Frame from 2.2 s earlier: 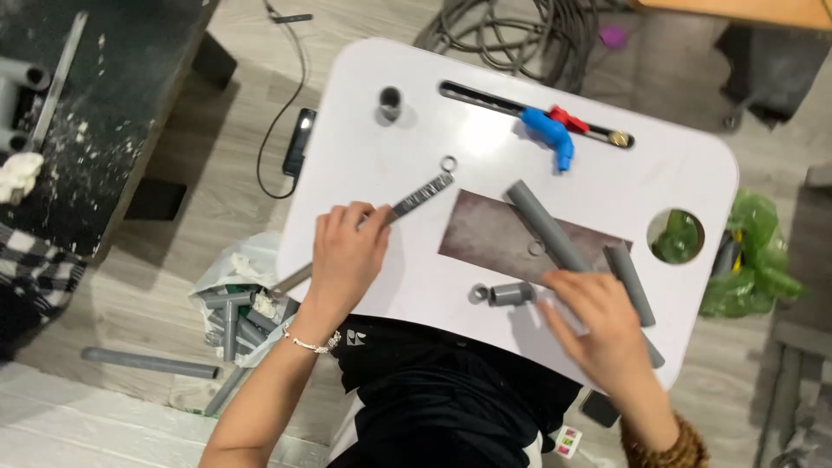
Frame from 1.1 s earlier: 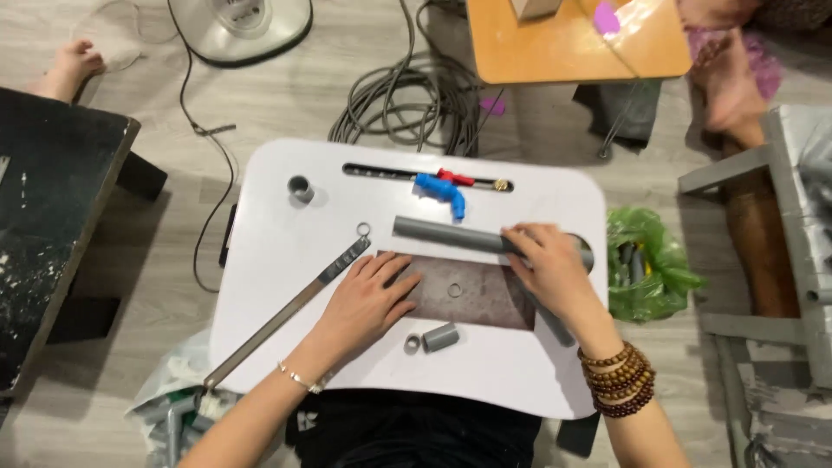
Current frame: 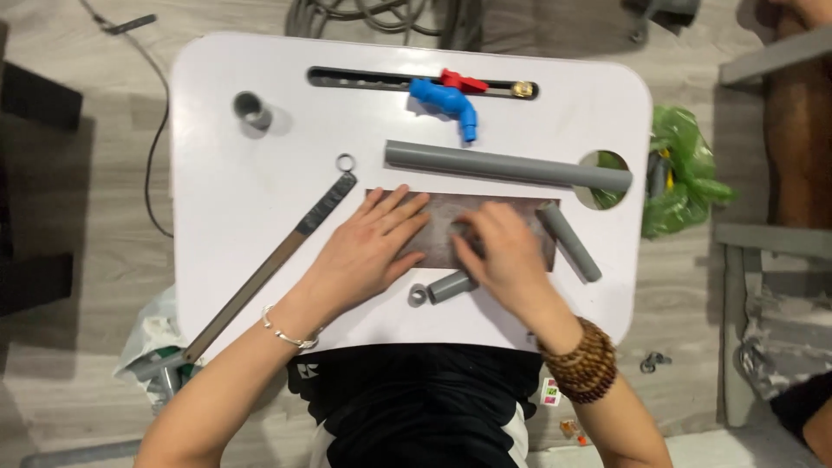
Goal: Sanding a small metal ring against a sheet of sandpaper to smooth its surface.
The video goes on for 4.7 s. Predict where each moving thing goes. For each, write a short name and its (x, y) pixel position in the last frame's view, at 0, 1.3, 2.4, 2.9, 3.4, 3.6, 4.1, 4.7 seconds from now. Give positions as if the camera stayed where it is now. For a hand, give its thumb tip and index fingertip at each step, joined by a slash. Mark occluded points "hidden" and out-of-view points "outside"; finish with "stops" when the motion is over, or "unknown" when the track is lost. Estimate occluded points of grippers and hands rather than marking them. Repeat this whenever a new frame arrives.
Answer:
small gray ring: (463, 231) (420, 241) (441, 250) (431, 253) (444, 261) (423, 258) (440, 259) (418, 256)
short gray PVC pipe piece: (450, 286) (450, 286) (450, 286) (451, 313) (441, 340) stops
left hand: (423, 256)/(428, 213) (421, 268)/(421, 196) (424, 268)/(421, 193) (423, 265)/(421, 196) (424, 266)/(423, 197) (422, 263)/(422, 197) (424, 272)/(422, 196) (407, 267)/(423, 198)
right hand: (456, 241)/(459, 224) (426, 256)/(429, 232) (451, 263)/(455, 239) (440, 266)/(439, 247) (450, 273)/(449, 256) (431, 267)/(428, 251) (447, 269)/(446, 252) (431, 267)/(428, 250)

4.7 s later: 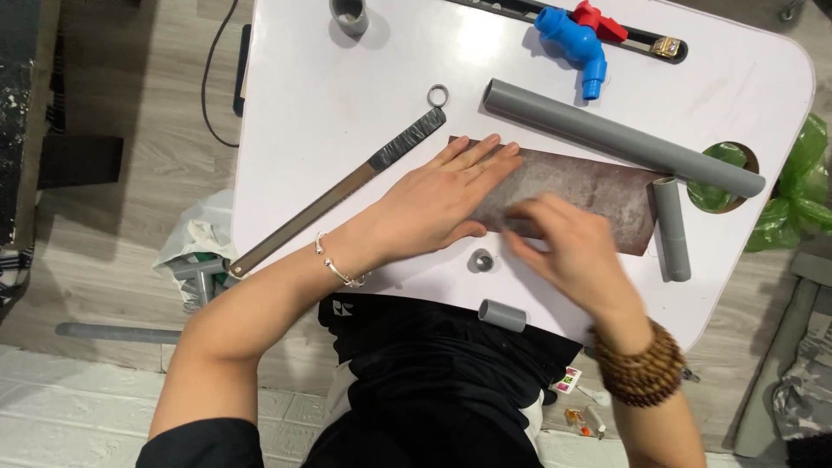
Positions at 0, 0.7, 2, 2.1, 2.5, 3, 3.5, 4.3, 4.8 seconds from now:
small gray ring: (510, 224) (525, 224) (505, 210) (507, 212) (554, 229) (543, 208) (540, 209) (510, 198) (542, 193)
right hand: (504, 234)/(506, 215) (512, 231)/(517, 212) (507, 227)/(514, 197) (506, 223)/(508, 198) (554, 239)/(565, 202) (542, 214)/(541, 201) (528, 217)/(546, 195) (510, 212)/(504, 192) (534, 201)/(534, 183)

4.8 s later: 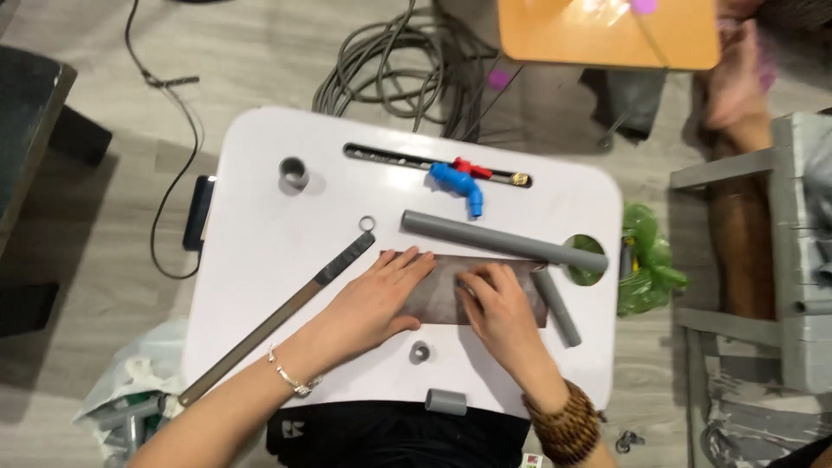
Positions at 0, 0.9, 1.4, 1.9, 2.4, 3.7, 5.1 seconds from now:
small gray ring: (464, 285) (446, 304) (460, 284) (447, 290) (444, 283) (468, 276) (453, 299)
left hand: (414, 329)/(432, 258) (417, 319)/(432, 252) (415, 321)/(433, 255) (420, 313)/(437, 248) stops
right hand: (460, 292)/(457, 278) (444, 313)/(439, 296) (459, 293)/(455, 275) (456, 299)/(458, 281) (446, 292)/(444, 282) (465, 285)/(466, 270) (451, 306)/(449, 294)

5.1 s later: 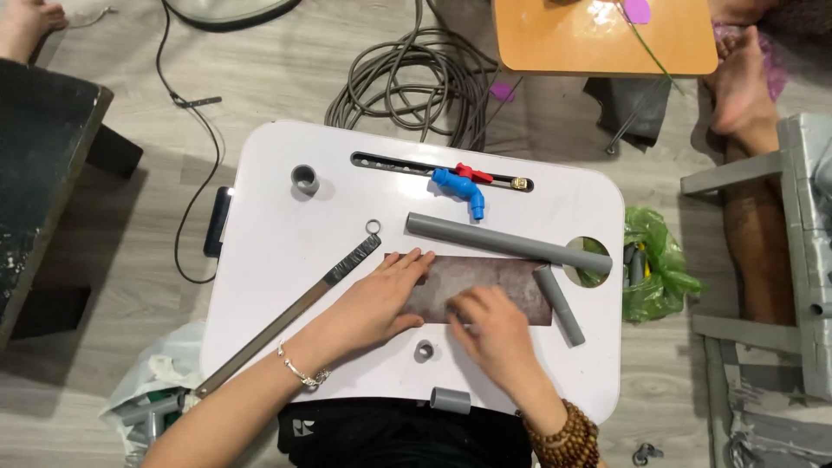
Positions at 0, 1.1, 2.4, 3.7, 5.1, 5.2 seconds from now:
small gray ring: (455, 311) (476, 283) (528, 322) (517, 320) (451, 317) (444, 316)
left hand: (419, 324)/(428, 257) (424, 330)/(432, 264) (425, 329)/(430, 280) (417, 326)/(426, 261) (404, 321)/(413, 264) (405, 321)/(412, 265)
right hand: (453, 318)/(450, 306) (474, 288)/(476, 278) (524, 328)/(526, 315) (508, 329)/(515, 314) (451, 323)/(446, 312) (444, 319)/(439, 311)

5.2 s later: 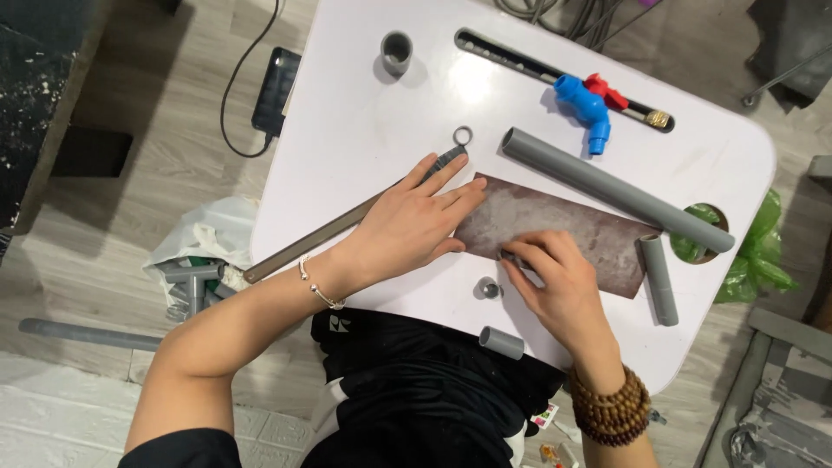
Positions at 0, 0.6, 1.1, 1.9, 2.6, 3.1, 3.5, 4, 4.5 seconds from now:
small gray ring: (507, 255) (495, 254) (516, 264) (503, 266) (488, 240) (476, 248) (481, 230) (477, 242) (486, 226)
right hand: (505, 257)/(503, 248) (495, 256)/(491, 246) (516, 268)/(514, 255) (506, 269)/(501, 259) (487, 247)/(485, 234) (478, 254)/(477, 244) (479, 236)/(481, 227) (477, 250)/(476, 236) (483, 243)/(485, 219)

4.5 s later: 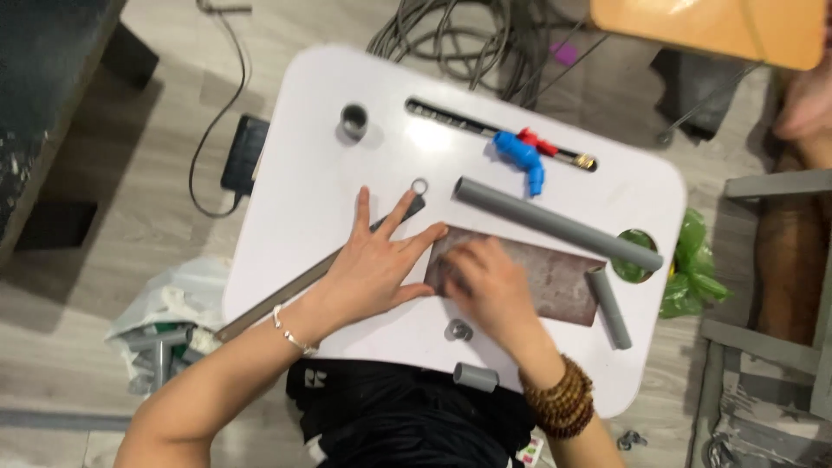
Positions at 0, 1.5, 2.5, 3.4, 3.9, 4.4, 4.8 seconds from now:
small gray ring: (449, 265) (441, 251) (446, 256) (441, 269) (442, 256) (446, 242) (450, 261)
right hand: (447, 281)/(447, 258) (440, 259)/(438, 245) (442, 265)/(445, 254) (438, 278)/(442, 268) (441, 265)/(445, 256) (445, 255)/(444, 231) (450, 271)/(448, 258)

